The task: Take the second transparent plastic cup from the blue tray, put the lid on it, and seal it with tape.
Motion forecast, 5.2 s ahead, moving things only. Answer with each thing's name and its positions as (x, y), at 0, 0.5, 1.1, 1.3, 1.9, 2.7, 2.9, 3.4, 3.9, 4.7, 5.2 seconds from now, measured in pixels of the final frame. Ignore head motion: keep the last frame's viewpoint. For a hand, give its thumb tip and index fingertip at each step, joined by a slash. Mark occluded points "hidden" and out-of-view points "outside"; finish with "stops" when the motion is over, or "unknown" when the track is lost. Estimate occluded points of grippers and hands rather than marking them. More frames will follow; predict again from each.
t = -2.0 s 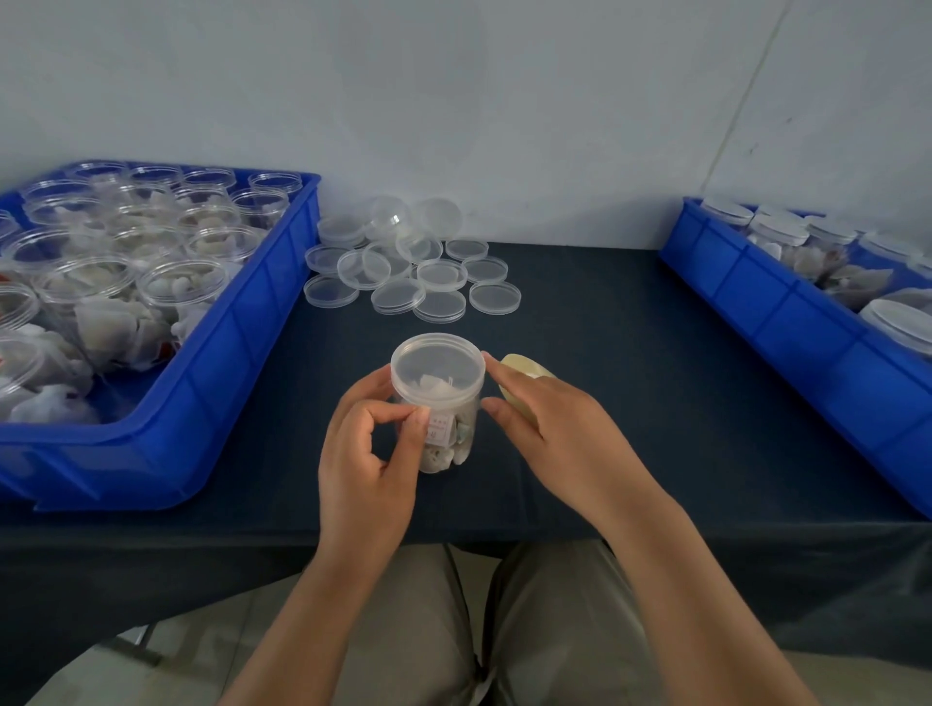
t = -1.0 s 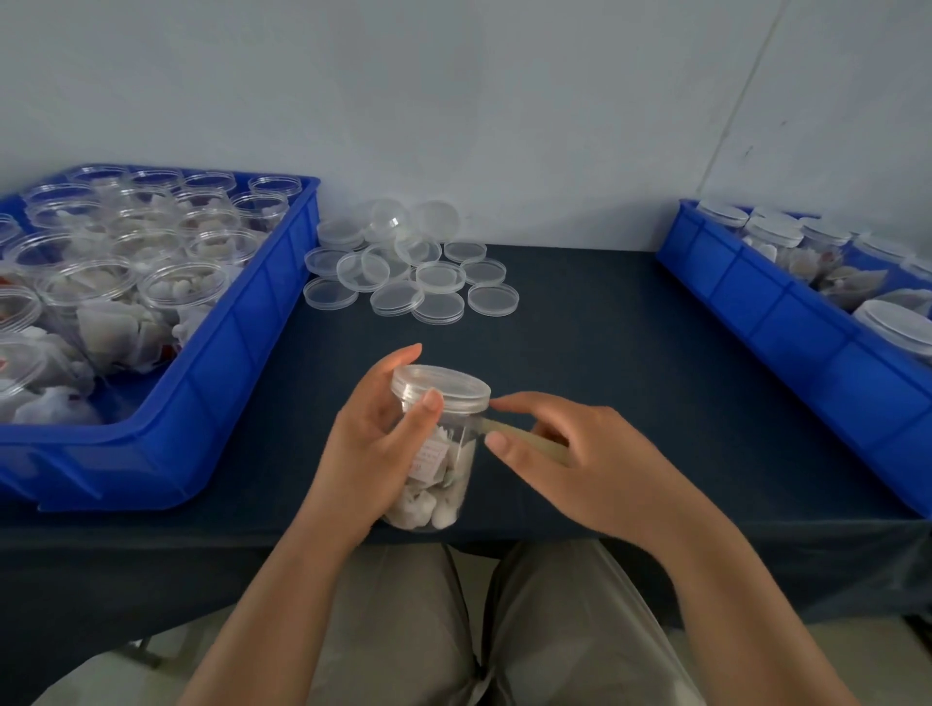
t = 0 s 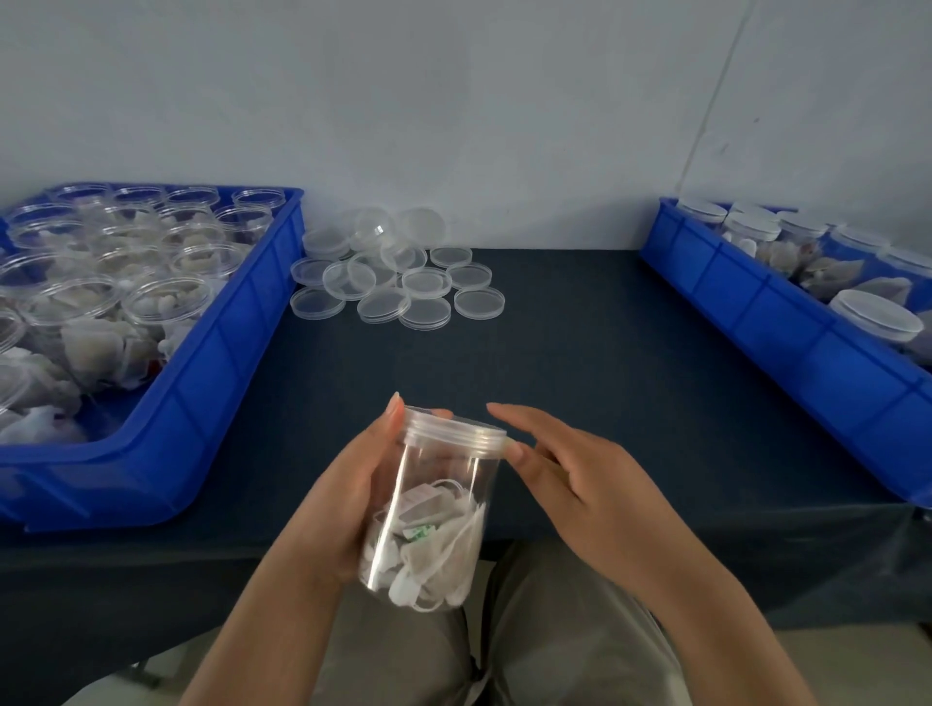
lidded clear plastic cup of white-tagged tea bags: (433, 508) (445, 474) (436, 456) (443, 457) (459, 483) (445, 455) (451, 453) (453, 479) (456, 473) (445, 463) (470, 468)
yellowish tape roll: (540, 460) (539, 463) (528, 470) (546, 462) (557, 465) (542, 471) (560, 453) (548, 464) (558, 458) (570, 465) (568, 463)
left hand: (404, 394)/(455, 423) (395, 393)/(433, 392) (467, 428)/(430, 381) (461, 429)/(447, 386) (445, 416)/(473, 419) (477, 427)/(444, 386) (476, 423)/(462, 388) (454, 418)/(477, 404) (515, 459)/(443, 375) (467, 438)/(418, 365) (463, 420)/(460, 375)
right hand: (517, 446)/(497, 403) (518, 451)/(501, 412) (495, 484)/(504, 409) (530, 469)/(520, 421) (522, 463)/(508, 408) (523, 488)/(517, 416) (553, 462)/(535, 412) (521, 456)/(503, 402) (514, 466)/(506, 434) (554, 461)/(543, 403) (541, 458)/(531, 408)

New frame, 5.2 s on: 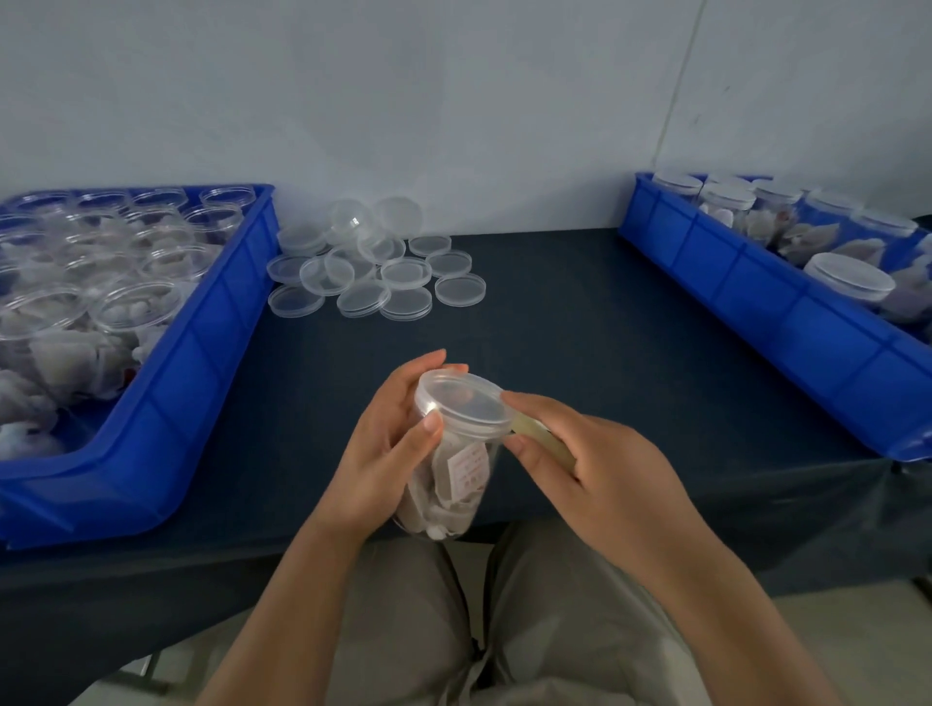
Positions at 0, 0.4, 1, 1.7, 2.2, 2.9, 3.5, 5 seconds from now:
lidded clear plastic cup of white-tagged tea bags: (453, 454) (452, 444) (438, 440) (460, 445) (444, 435) (462, 451) (449, 507) (456, 548)
yellowish tape roll: (549, 443) (553, 434) (565, 425) (545, 449) (534, 440) (542, 421) (573, 399) (547, 407)
left hand: (443, 407)/(439, 362) (503, 436)/(425, 357) (444, 410)/(433, 358) (465, 427)/(444, 358) (462, 409)/(426, 327) (526, 458)/(450, 407) (474, 477)/(423, 439) (387, 422)/(452, 448)
right hand: (522, 439)/(511, 391) (503, 445)/(499, 395) (542, 437)/(530, 374) (508, 448)/(501, 390) (524, 444)/(508, 434) (525, 427)/(510, 428) (511, 398)/(500, 360) (498, 459)/(463, 419)

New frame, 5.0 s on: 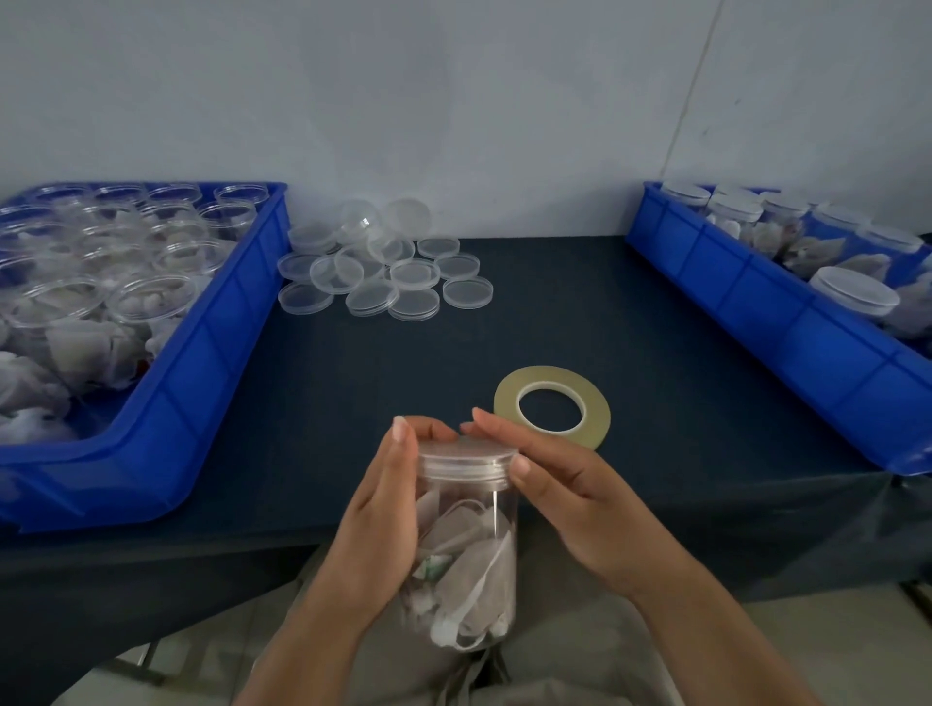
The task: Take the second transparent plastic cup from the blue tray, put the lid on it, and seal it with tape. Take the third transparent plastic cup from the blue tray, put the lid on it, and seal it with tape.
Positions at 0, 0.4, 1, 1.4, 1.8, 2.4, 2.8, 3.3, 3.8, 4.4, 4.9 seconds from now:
lidded clear plastic cup of white-tagged tea bags: (465, 542) (501, 486) outside (892, 332) (860, 311) (845, 304) stops
clear plastic cup of red-tagged tea bags: (159, 320) (159, 320) (159, 320) (159, 320) (159, 320) (159, 320) (159, 320) (161, 316) (159, 213) (451, 409) (448, 402)
left hand: (399, 418)/(460, 446) (435, 427)/(430, 362) (403, 426)/(433, 421) (412, 429)/(441, 426) (435, 447)/(461, 448) (447, 442)/(474, 490) (414, 436)/(423, 473) (151, 340)/(172, 305) (172, 213)/(154, 214) (406, 317)/(409, 311) (399, 315)/(374, 276)
right hand: (505, 457)/(472, 418) (487, 528)/(517, 377) outside (839, 312)/(919, 309) (849, 288)/(908, 292) (653, 264)/(640, 264) (409, 457)/(435, 492) (408, 462)/(441, 490) (420, 435)/(437, 459) (415, 454)/(458, 377) (412, 451)/(455, 374)

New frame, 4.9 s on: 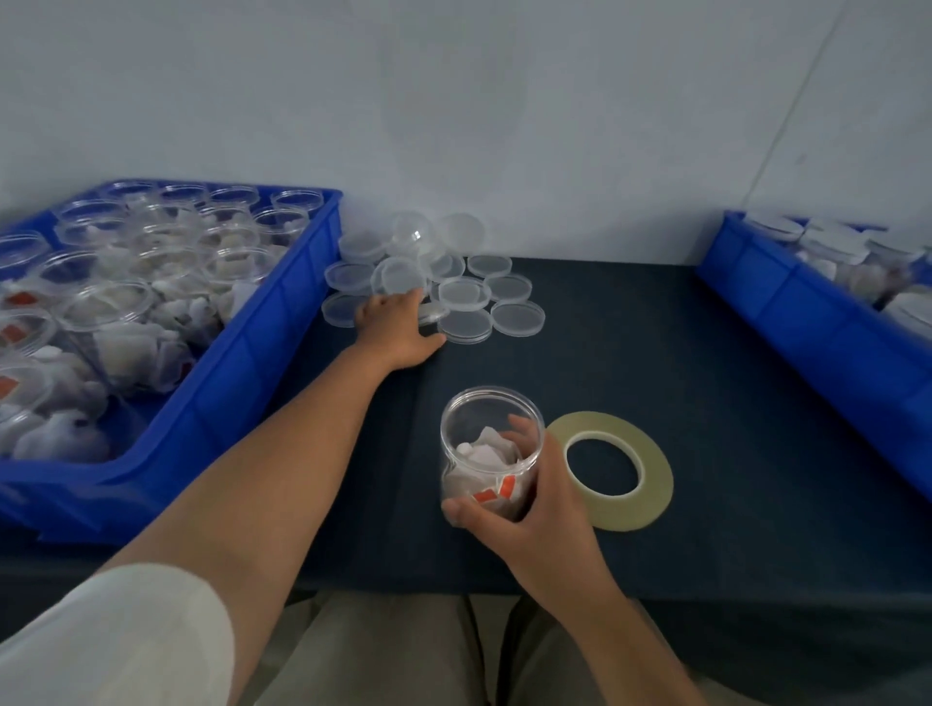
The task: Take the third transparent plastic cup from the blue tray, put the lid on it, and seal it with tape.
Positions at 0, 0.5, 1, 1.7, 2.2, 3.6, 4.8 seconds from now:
yellowish tape roll: (606, 469) (606, 469) (606, 469) (606, 469) (606, 469) (606, 469) (583, 560)
clear plastic cup of red-tagged tea bags: (491, 454) (489, 459) (501, 460) (480, 473) (491, 475) (481, 479) (488, 474)
round translucent plastic lid: (421, 311) (455, 328) (501, 431) (484, 432) (494, 435) stops
left hand: (442, 336)/(421, 293) (488, 328)/(498, 285) (567, 499)/(549, 410) (497, 486)/(491, 330) (567, 436)/(506, 401) (548, 462)/(527, 403) (540, 518)/(545, 496)
right hand: (445, 509)/(502, 423) (447, 512)/(503, 422) (457, 506)/(485, 463) (446, 509)/(488, 428) (470, 498)/(481, 471) (464, 532)/(499, 423) (554, 588)/(561, 487)

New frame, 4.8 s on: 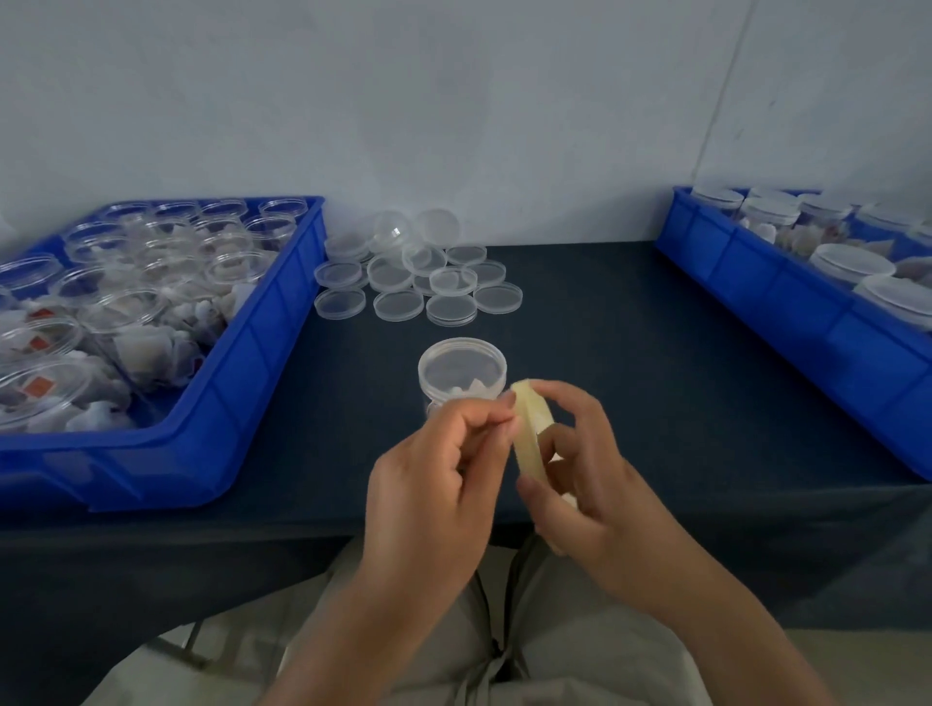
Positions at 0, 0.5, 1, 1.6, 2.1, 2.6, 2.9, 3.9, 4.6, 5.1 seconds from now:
yellowish tape roll: (542, 457) (564, 426) (566, 429) (584, 447) (584, 451) (576, 453) (578, 510) (589, 451) (577, 443) (564, 450)
clear plastic cup of red-tagged tea bags: (462, 396) (462, 396) (480, 410) (503, 442) (500, 447) (486, 460) (481, 457) (487, 495) (489, 484) (487, 445)
round translucent plastic lid: (462, 368) (462, 368) (483, 371) (508, 395) (509, 398) (492, 399) (484, 394) (503, 433) (498, 420) (496, 400)
left hand: (503, 422)/(508, 410) (497, 431)/(497, 434) (508, 413)/(475, 360) (557, 451)/(487, 363) (558, 433)/(492, 366) (510, 409)/(483, 375) (497, 398)/(474, 372) (498, 425)/(497, 392) (484, 418)/(488, 387) (490, 405)/(466, 352)
right hand: (521, 482)/(520, 403) (530, 448)/(504, 434) (559, 427)/(538, 441) (558, 432)/(552, 454) (560, 434)/(546, 445) (541, 441)/(536, 429) (535, 471)/(529, 435) (561, 441)/(544, 419) (553, 438)/(534, 404) (533, 441)/(530, 398)

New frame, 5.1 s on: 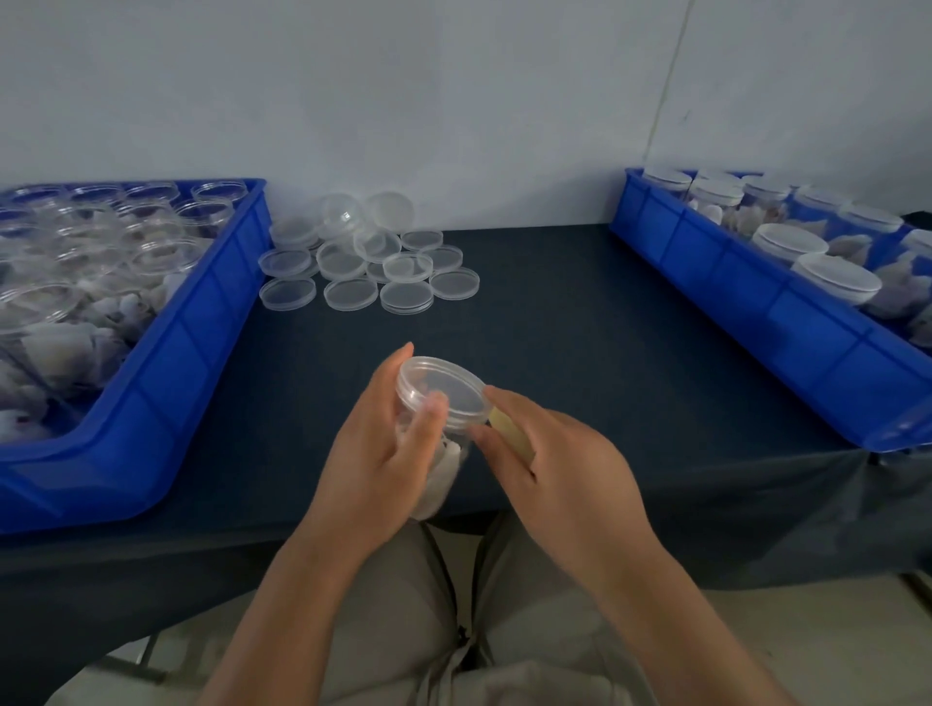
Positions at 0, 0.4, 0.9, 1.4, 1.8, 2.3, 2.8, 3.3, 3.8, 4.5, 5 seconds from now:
yellowish tape roll: (517, 437) (524, 433) (537, 419) (540, 420) (539, 413) (557, 406) (540, 408) (528, 419) (543, 418) (529, 423) (544, 408)
clear plastic cup of red-tagged tea bags: (435, 437) (438, 436) (432, 442) (456, 443) (451, 422) (444, 424) (450, 442) (444, 428) (448, 440) (450, 422) (444, 431)
round translucent plastic lid: (444, 390) (447, 383) (439, 391) (464, 389) (455, 382) (456, 376) (460, 389) (454, 374) (462, 389) stops
left hand: (438, 396)/(414, 341) (471, 403)/(418, 341) (433, 401)/(428, 355) (434, 382)/(455, 364) (489, 411)/(435, 353) (445, 383)/(450, 351) (431, 371)/(445, 362) (482, 388)/(446, 357) (450, 381)/(458, 366) (501, 408)/(439, 349) (443, 386)/(456, 358)
right hand: (482, 431)/(482, 386) (493, 429)/(504, 371) (520, 421)/(509, 381) (514, 413)/(500, 369) (495, 421)/(491, 366) (536, 419)/(528, 357) (512, 418)/(500, 364) (497, 433)/(506, 361) (523, 423)/(505, 368) (502, 423)/(504, 370) (525, 423)/(512, 364)

